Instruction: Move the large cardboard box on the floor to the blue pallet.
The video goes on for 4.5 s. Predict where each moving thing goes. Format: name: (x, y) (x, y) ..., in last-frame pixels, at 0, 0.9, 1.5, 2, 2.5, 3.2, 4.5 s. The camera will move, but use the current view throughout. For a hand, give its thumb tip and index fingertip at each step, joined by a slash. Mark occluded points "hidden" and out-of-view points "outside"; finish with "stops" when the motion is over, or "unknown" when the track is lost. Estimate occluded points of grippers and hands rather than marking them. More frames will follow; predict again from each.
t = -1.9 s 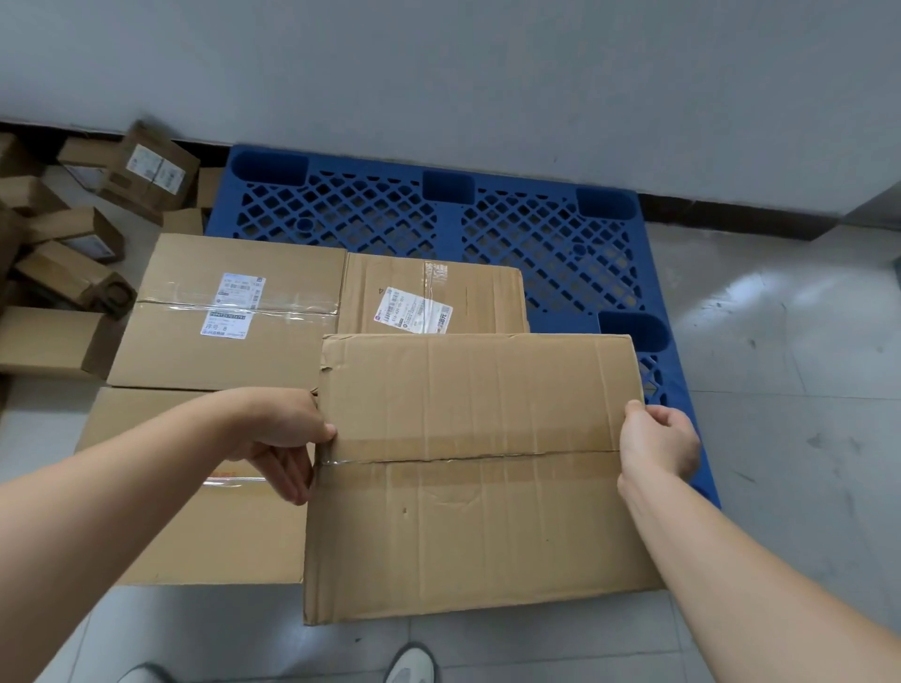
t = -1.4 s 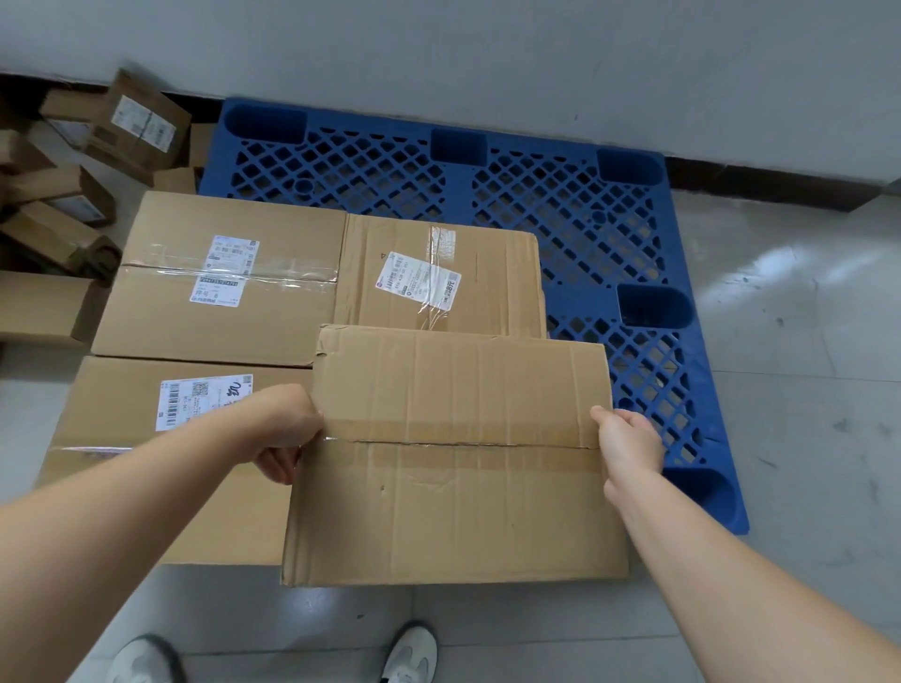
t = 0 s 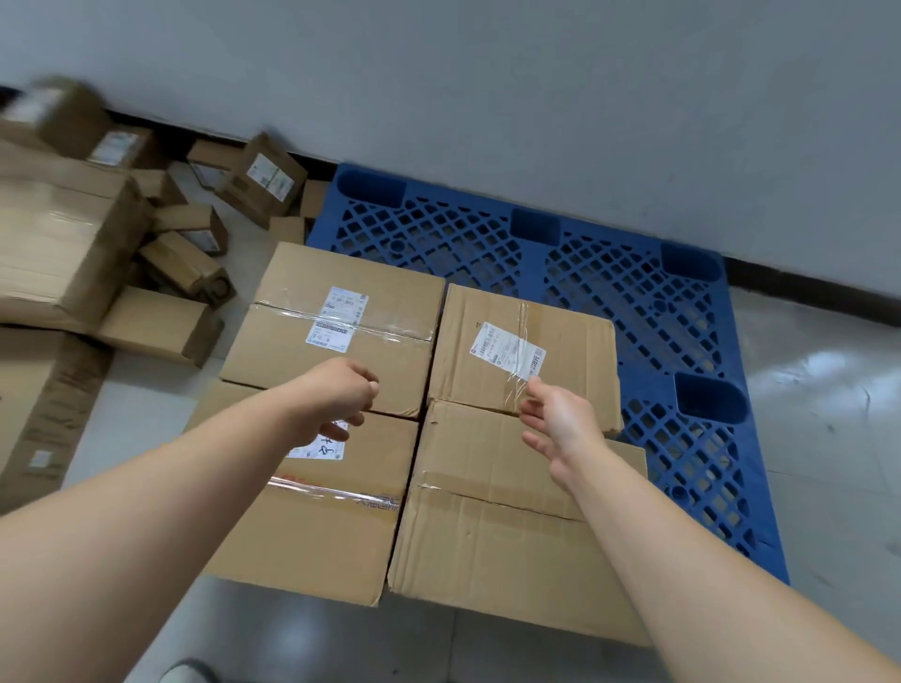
worn, creased taped cardboard box: (56, 239) (56, 239) (56, 239) (56, 239) (56, 239) (25, 222) (227, 110)
left hand: (373, 381)/(382, 382) outside outside outside outside outside (103, 62)/(108, 58)
right hand: (528, 381)/(518, 388) (31, 189)/(34, 216) outside outside (44, 234)/(75, 253) (46, 257)/(62, 243) (223, 187)/(261, 176)

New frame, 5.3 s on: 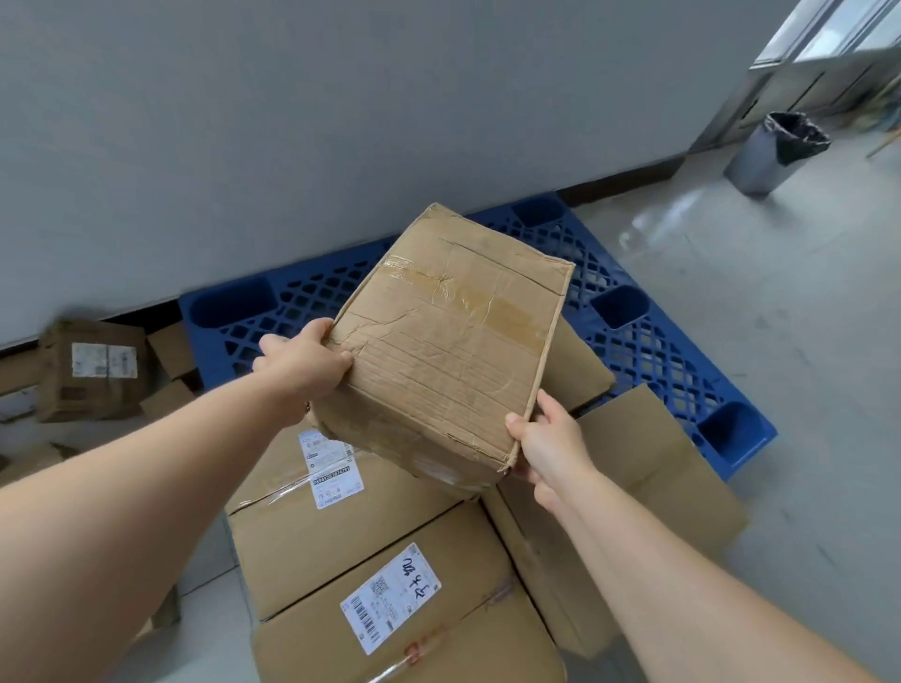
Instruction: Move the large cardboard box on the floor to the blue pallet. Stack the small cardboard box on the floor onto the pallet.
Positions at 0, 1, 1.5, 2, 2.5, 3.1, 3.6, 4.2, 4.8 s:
worn, creased taped cardboard box: (443, 342) (516, 351) (529, 360) (528, 362) (523, 363) (522, 350) stops
left hand: (346, 345)/(328, 315) (427, 317)/(435, 291) (434, 313)/(453, 289) (431, 318)/(448, 294) (431, 319)/(441, 293) (421, 301)/(403, 277) (265, 313)/(236, 288) outside outside
right hand: (502, 419)/(526, 390) (536, 412)/(568, 400) (518, 417)/(559, 414) (521, 419)/(560, 418) (520, 417)/(559, 417) (512, 349)/(546, 342) (394, 330)/(413, 310) outside outside

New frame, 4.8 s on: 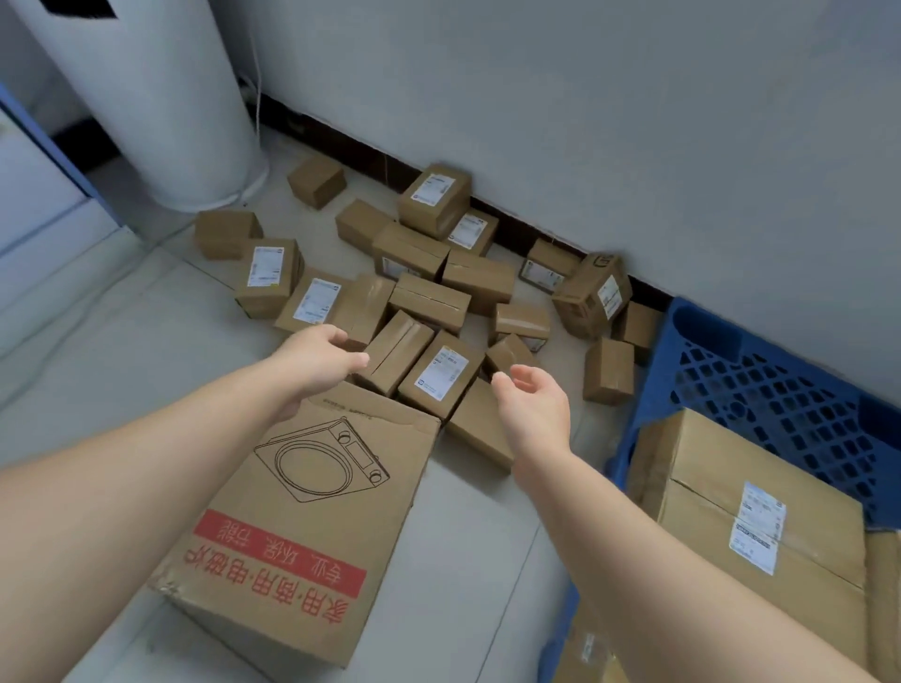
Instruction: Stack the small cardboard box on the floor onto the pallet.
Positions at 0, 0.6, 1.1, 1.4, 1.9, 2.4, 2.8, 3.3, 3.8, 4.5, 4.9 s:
induction cooker box with red stripe: (303, 507) (303, 507) (303, 507) (322, 484) (313, 483) (318, 503) (341, 460) (494, 398) (650, 452) (708, 576) (678, 595)
left hand: (365, 353)/(347, 332) (250, 486)/(231, 473) (228, 504)/(200, 493) (216, 516)/(199, 512) (209, 502)/(189, 504) (187, 499)/(180, 497) (176, 450)/(176, 447) (350, 365)/(349, 363) (579, 421)/(567, 410) (707, 583)/(685, 575) (701, 616)/(647, 601)
right hand: (506, 369)/(516, 360) (388, 483)/(398, 480) (377, 529)/(401, 521) (372, 550)/(380, 548) (379, 549)/(377, 543) (396, 545)/(397, 531) (425, 514)/(430, 499) (636, 485)/(643, 468) outside outside outside

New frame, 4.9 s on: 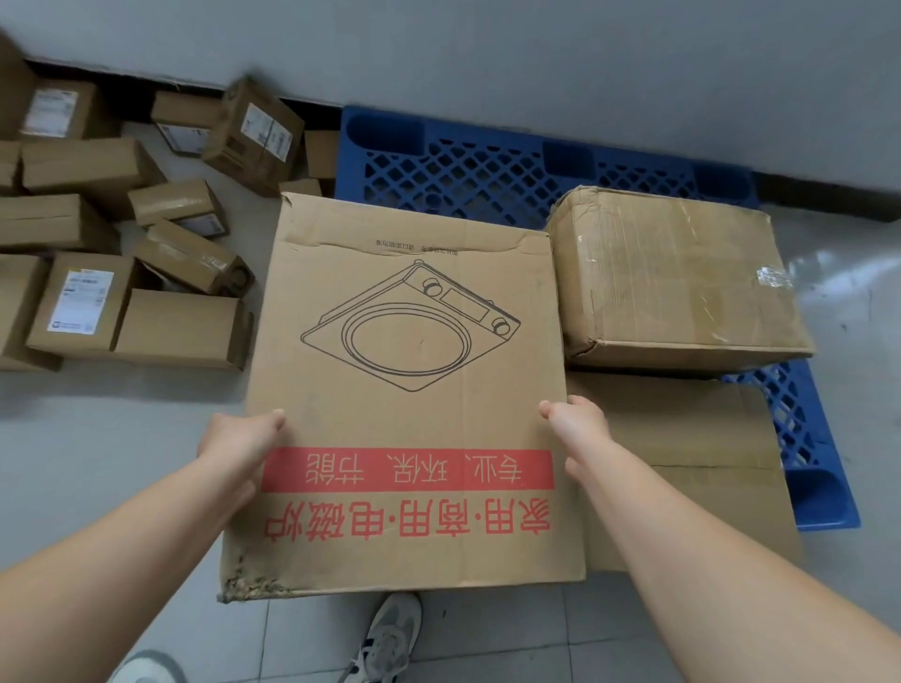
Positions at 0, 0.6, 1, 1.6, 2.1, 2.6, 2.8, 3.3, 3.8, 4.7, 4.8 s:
small cardboard box with white and yellow label: (183, 330) (183, 330) (183, 330) (183, 330) (183, 330) (183, 330) (183, 330) (183, 330) (174, 326) (83, 221) (64, 188)
left hand: (279, 409)/(246, 423) (295, 405)/(274, 423) (289, 328)/(280, 344) outside/(15, 213) outside outside outside (111, 316)/(112, 317) (127, 334)/(117, 330) outside outside
right hand: (551, 407)/(561, 400) (548, 412)/(559, 404) (501, 343)/(525, 338) (263, 175)/(268, 195) outside (16, 164)/(24, 187) (108, 226)/(112, 244) (212, 308)/(234, 317) (211, 320)/(236, 325) (149, 219)/(172, 205) (120, 179)/(168, 175)

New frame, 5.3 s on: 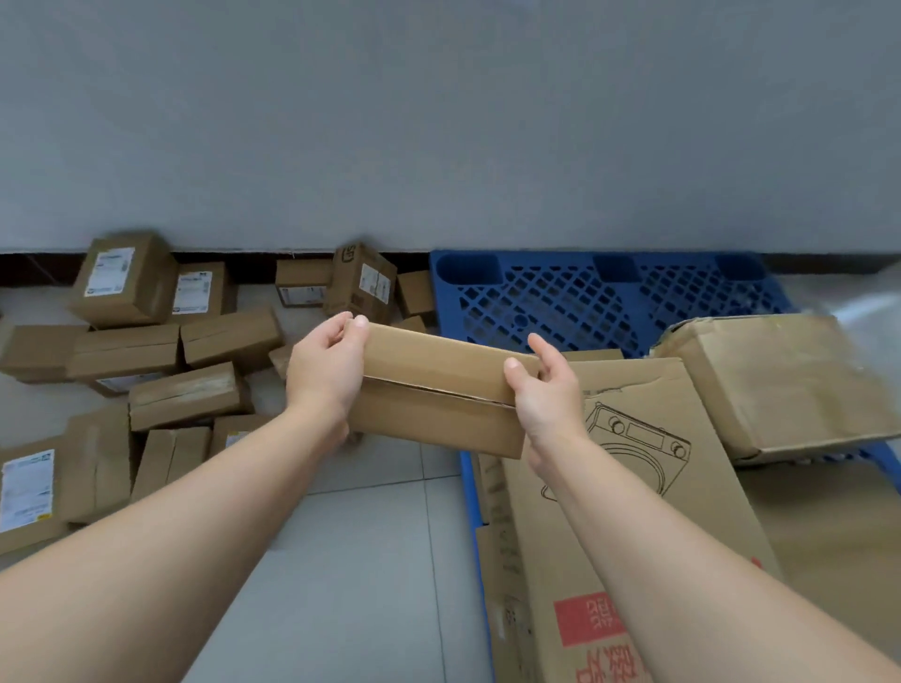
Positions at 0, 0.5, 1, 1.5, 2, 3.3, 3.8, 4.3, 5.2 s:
small cardboard box with white and yellow label: (439, 390) (604, 444) (777, 513) (840, 541) (811, 544) (827, 524) stops
left hand: (353, 313)/(348, 304) (606, 368)/(574, 348) (814, 455)/(807, 404) (865, 478)/(885, 442) (819, 491)/(815, 462) (811, 475)/(801, 444) (775, 390)/(755, 359) (535, 311)/(518, 293) (307, 240)/(300, 238)
right hand: (512, 356)/(533, 328) (723, 425)/(712, 432) outside/(882, 548) outside (900, 566)/(889, 585) outside (883, 418)/(877, 443) (653, 308)/(633, 326) (409, 223)/(403, 248)

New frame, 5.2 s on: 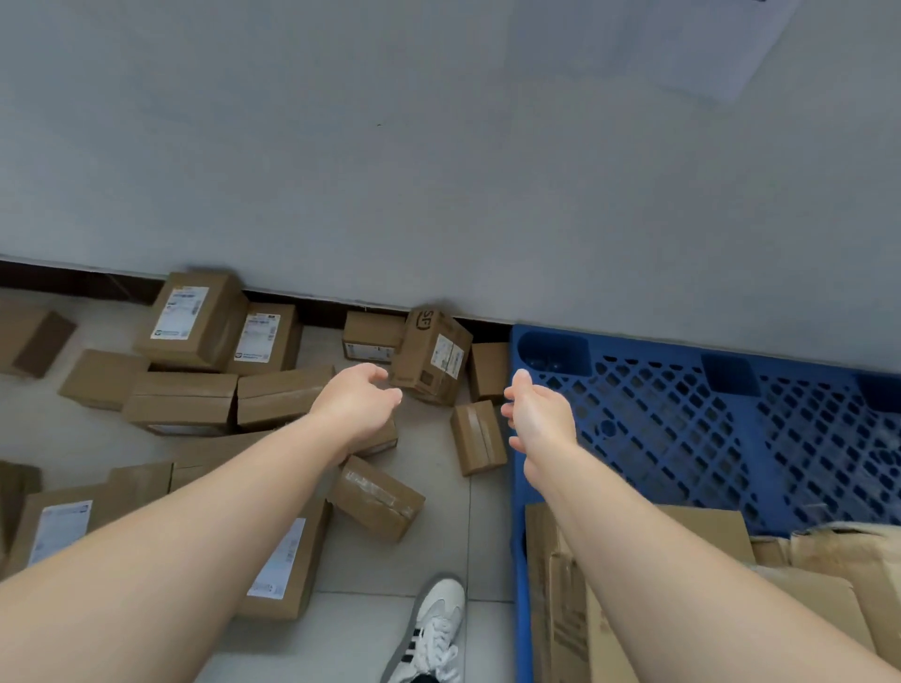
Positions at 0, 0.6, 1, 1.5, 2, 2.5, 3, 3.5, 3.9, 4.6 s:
small SF cardboard box with QR code: (431, 356) (431, 356) (431, 356) (439, 357) (503, 302) (663, 330) outside outside outside outside
left hand: (397, 386)/(387, 368) (428, 331)/(413, 328) (437, 360)/(398, 345) (434, 362)/(406, 345) (479, 279)/(465, 283) (625, 295)/(637, 295) outside outside outside outside
right hand: (526, 375)/(509, 397) (488, 332)/(481, 357) (467, 357)/(459, 373) (477, 362)/(472, 378) (554, 321)/(540, 317) (765, 358)/(738, 348) outside outside outside outside

